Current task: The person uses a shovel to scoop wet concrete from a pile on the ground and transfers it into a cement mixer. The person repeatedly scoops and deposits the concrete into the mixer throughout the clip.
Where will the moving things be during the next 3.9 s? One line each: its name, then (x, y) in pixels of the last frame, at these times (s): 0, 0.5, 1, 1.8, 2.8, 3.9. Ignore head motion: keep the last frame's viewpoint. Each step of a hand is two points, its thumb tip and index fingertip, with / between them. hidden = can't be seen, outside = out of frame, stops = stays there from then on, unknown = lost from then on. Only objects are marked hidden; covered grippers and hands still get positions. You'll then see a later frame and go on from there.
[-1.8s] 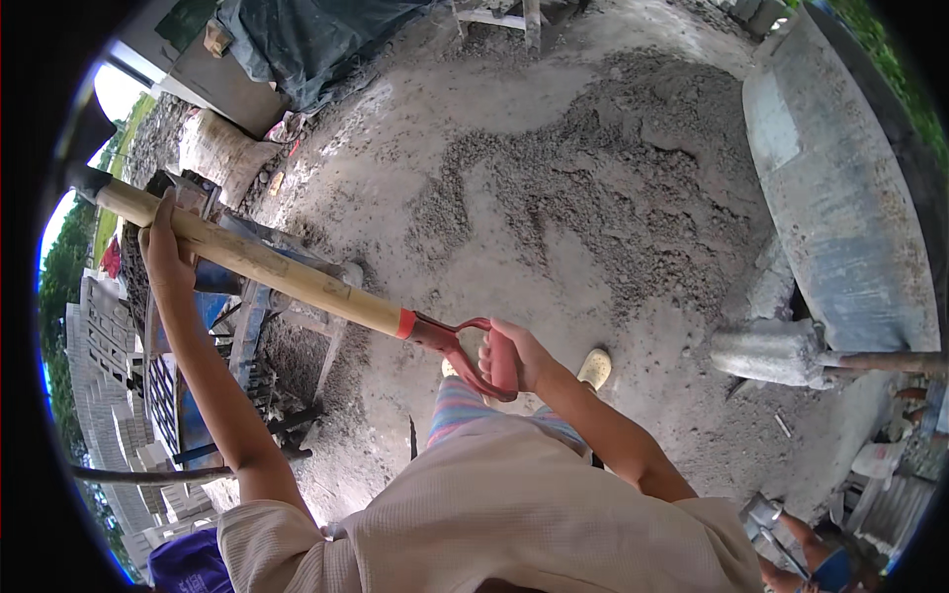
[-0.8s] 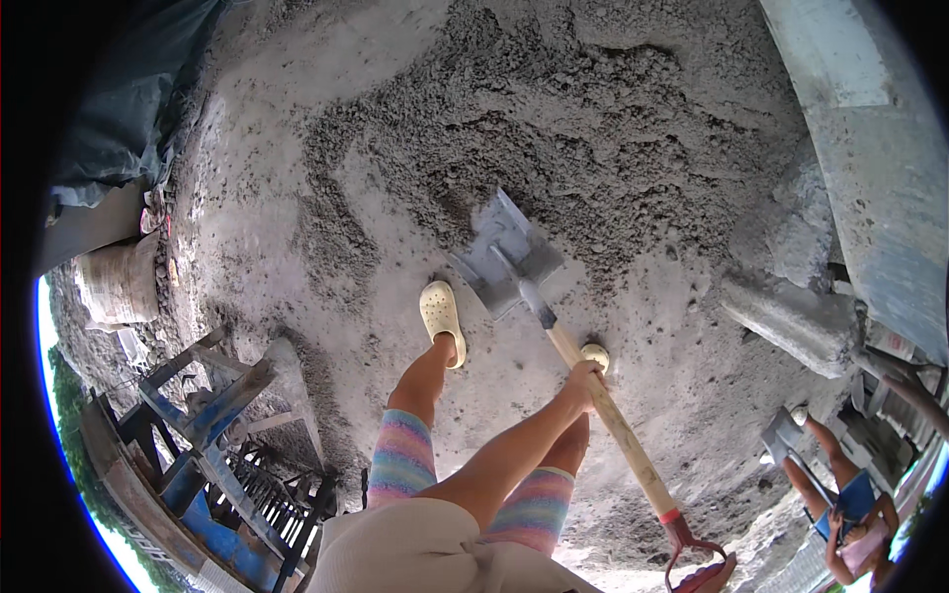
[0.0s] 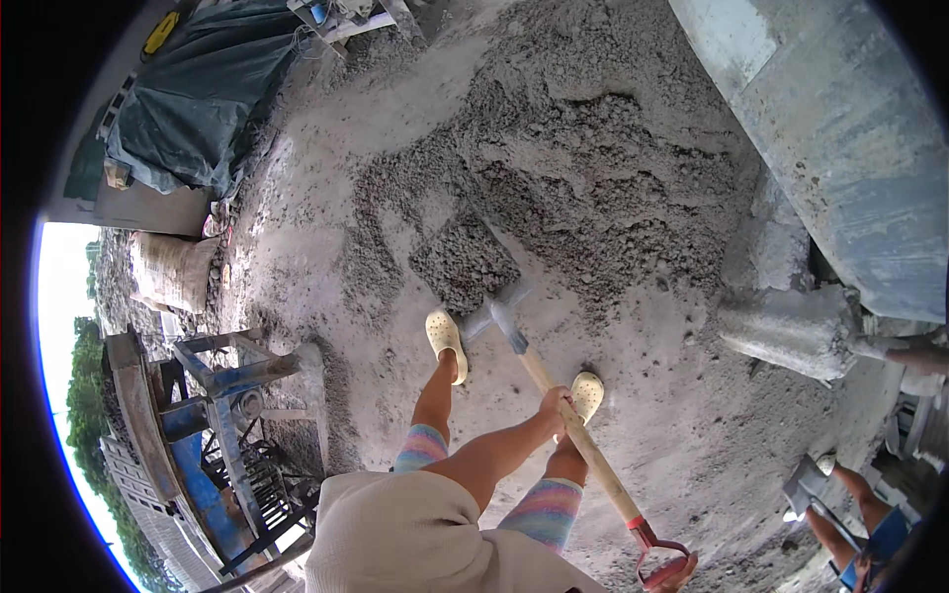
wooden shovel with red D-grip: (552, 393) (594, 464) (223, 475) (172, 487) (502, 387) (385, 192)
left hand: (570, 393)/(566, 397) (634, 485)/(632, 489) (213, 469)/(218, 470) (156, 476)/(156, 487) (512, 353)/(507, 362) (391, 177)/(392, 180)
right hand: (697, 544)/(683, 539) (655, 447)/(641, 447) (452, 459)/(434, 475) (298, 480)/(305, 500) outside (496, 308)/(486, 316)

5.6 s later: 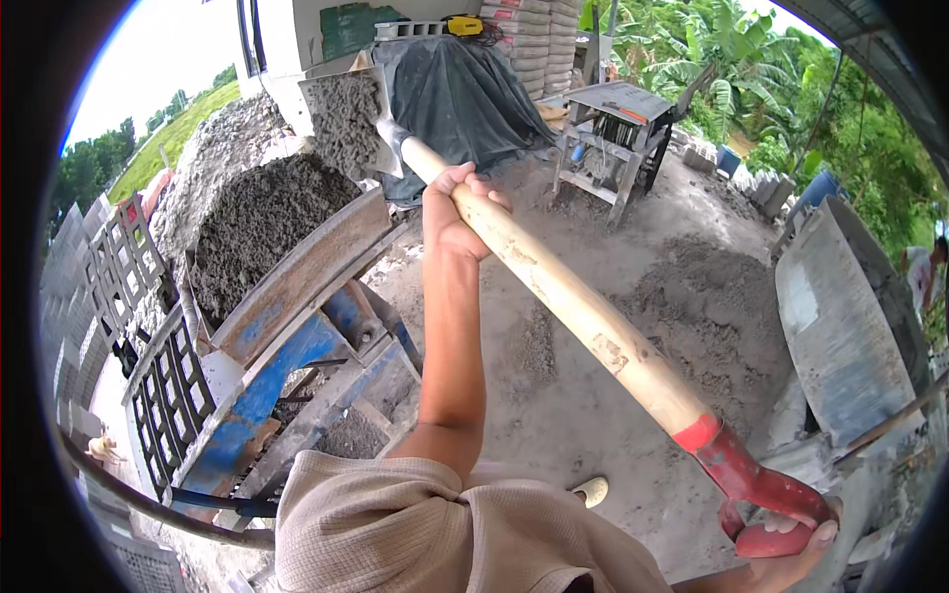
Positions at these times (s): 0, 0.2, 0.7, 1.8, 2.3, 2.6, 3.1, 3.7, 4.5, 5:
wooden shovel with red D-grip: (512, 245) (463, 241) (629, 298) (558, 410) (568, 317) (568, 334) (556, 499) (502, 386) (338, 372) (378, 429)
left hand: (474, 167)/(468, 179) (433, 161)/(428, 174) (610, 207)/(606, 215) (560, 417)/(558, 416) (572, 304)/(569, 305) (570, 329)/(568, 331) (561, 511)/(558, 513) (532, 307)/(524, 311) (371, 236)/(360, 259) (410, 349)/(404, 360)
right hand: (827, 526)/(803, 527) (826, 572)/(810, 564) (743, 538)/(713, 528) (618, 513)/(600, 508) (596, 414)/(587, 415) (620, 469)/(606, 469) outside outside unknown

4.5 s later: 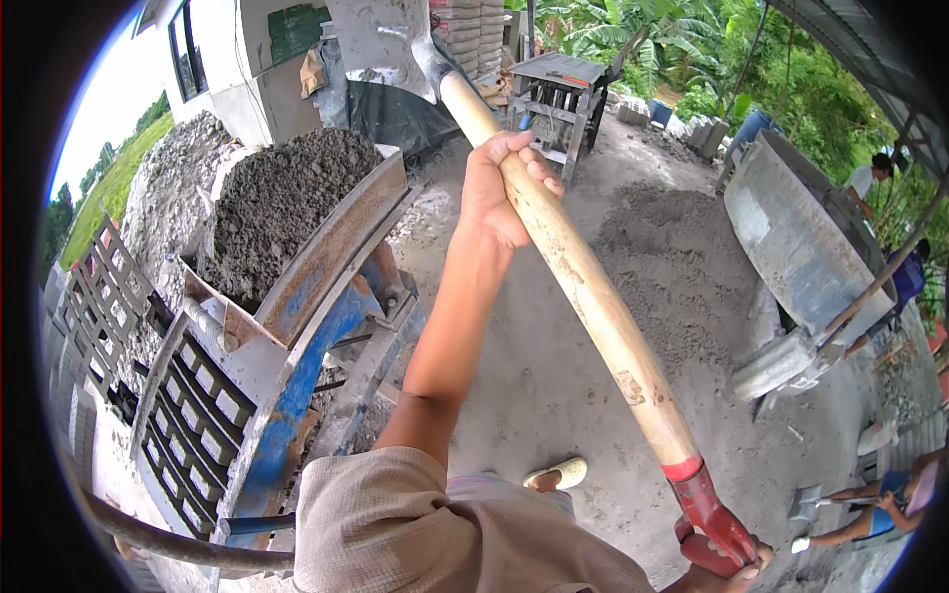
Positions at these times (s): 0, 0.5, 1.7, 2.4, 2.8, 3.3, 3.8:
wooden shovel with red D-grip: (541, 215) (527, 296) (719, 311) (749, 225) (741, 206) (723, 184) (712, 181)
left hand: (517, 138)/(510, 154) (522, 237)/(518, 248) (665, 304)/(666, 307) (596, 268)/(595, 272) (621, 261)/(617, 267) (570, 273)/(566, 281) (574, 276)/(572, 282)
right hand: (757, 578)/(741, 543) outside/(712, 570) (755, 313)/(763, 293) (766, 234)/(776, 234) (760, 205)/(769, 214) (723, 174)/(733, 178) (701, 163)/(712, 166)

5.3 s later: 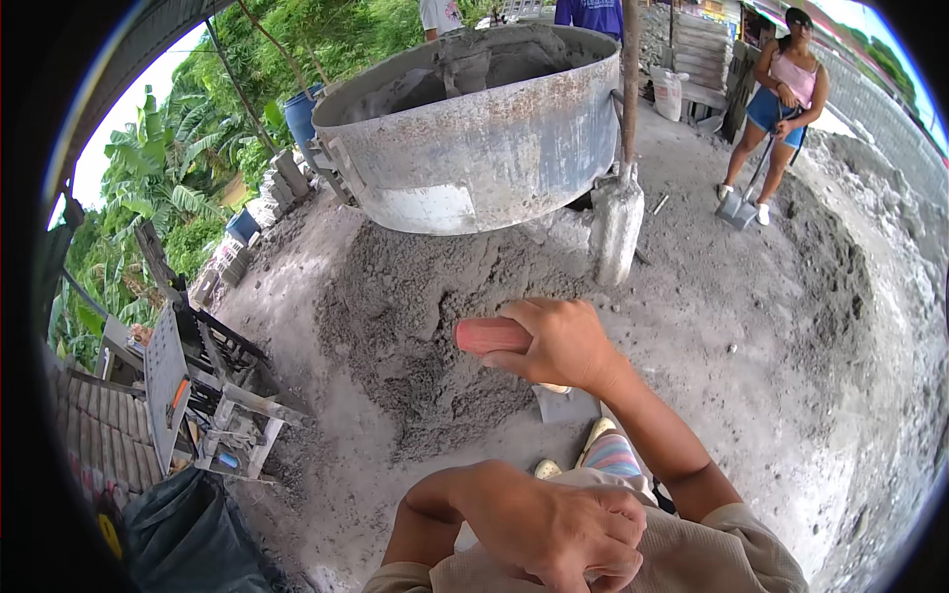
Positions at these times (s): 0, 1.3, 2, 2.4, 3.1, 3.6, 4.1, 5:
wooden shovel with red D-grip: (552, 385) (552, 364) (535, 361) (555, 358) (528, 384) (545, 420) (597, 394) (462, 415)
left hand: outside (550, 532)/(606, 555) (482, 571)/outside outside (541, 408)/(555, 407) (591, 395)/(617, 405) (525, 552)/(531, 552) (387, 532)/(393, 533)
right hand: (502, 362)/(515, 322) (530, 324)/(549, 289) (568, 314)/(579, 277) (593, 314)/(603, 277) (587, 352)/(594, 307) (621, 410)/(625, 369) (655, 353)/(640, 334) (499, 381)/(537, 335)

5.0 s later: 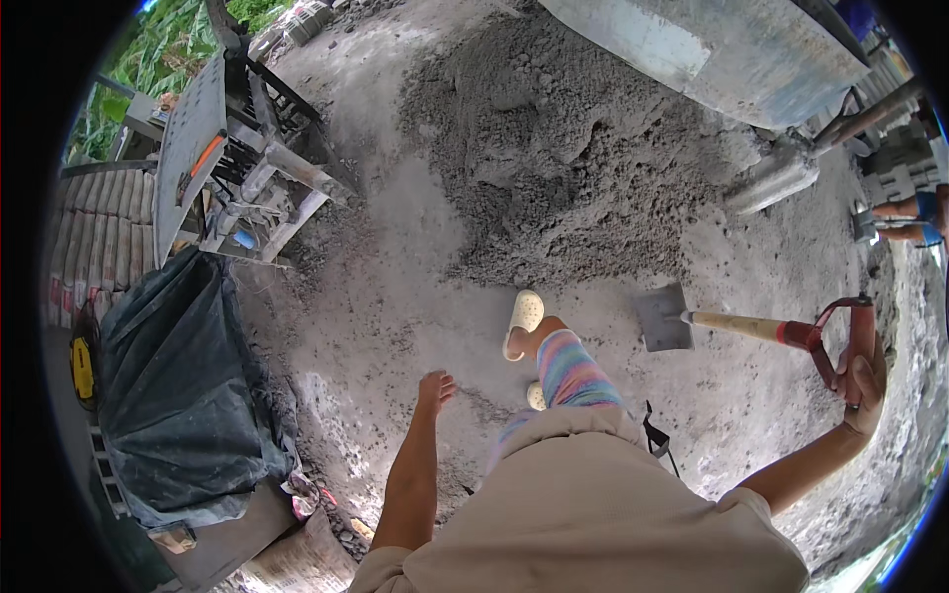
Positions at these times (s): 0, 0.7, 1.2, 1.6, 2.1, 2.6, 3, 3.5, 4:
wooden shovel with red D-grip: (737, 323) (605, 212) (341, 337) (324, 393) (346, 378) (349, 363) (347, 366) (339, 366) (347, 367)
left hand: (443, 371)/(446, 372) (349, 242)/(354, 248) (369, 348)/(364, 380) (342, 408)/(340, 407) (342, 377)/(346, 374) (306, 324)/(307, 321) (298, 343)/(307, 339) (160, 424)/(164, 434) (134, 435)/(131, 435)
right hand: (865, 357)/(862, 315) (736, 199)/(758, 208) (144, 457)/(191, 509) (228, 479)/(248, 484) (285, 443)/(282, 439) (310, 412)/(311, 409) (316, 424)/(315, 420) (308, 429)/(310, 426) (313, 430)/(319, 426)

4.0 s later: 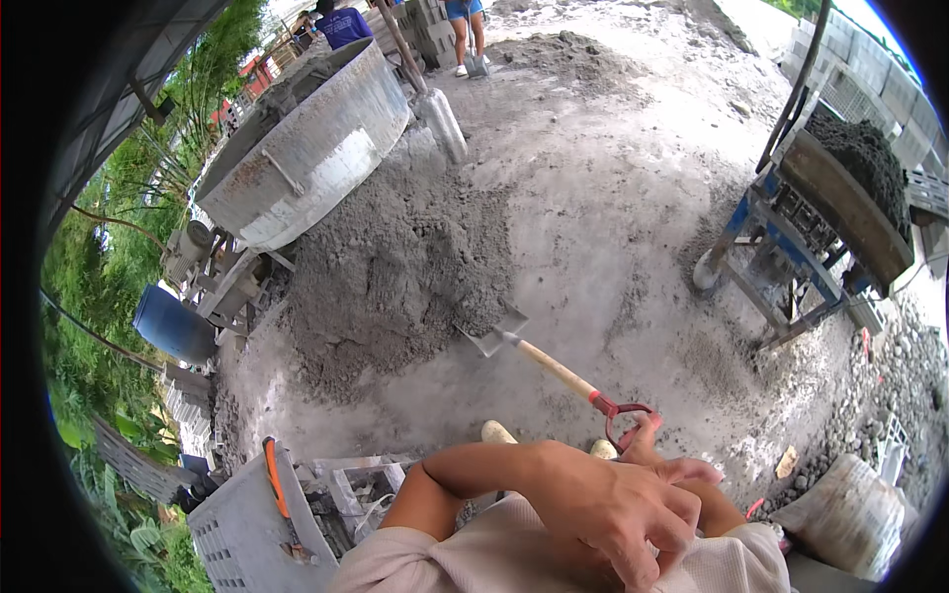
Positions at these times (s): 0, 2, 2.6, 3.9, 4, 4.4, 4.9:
wooden shovel with red D-grip: (555, 366) (540, 360) (557, 367) (532, 356) (534, 355) (536, 350) (519, 317)
left hand: (634, 581)/outside (622, 418)/(620, 407) (484, 504)/(485, 507) (461, 479)/(462, 480) (452, 479)/(453, 481) (456, 429)/(458, 431) (432, 426)/(433, 427)
right hand: (637, 418)/(635, 423) (641, 411)/(636, 414) (632, 417)/(628, 423) (638, 395)/(619, 410) (639, 394)/(621, 409) (632, 397)/(617, 410) (611, 362)/(597, 376)

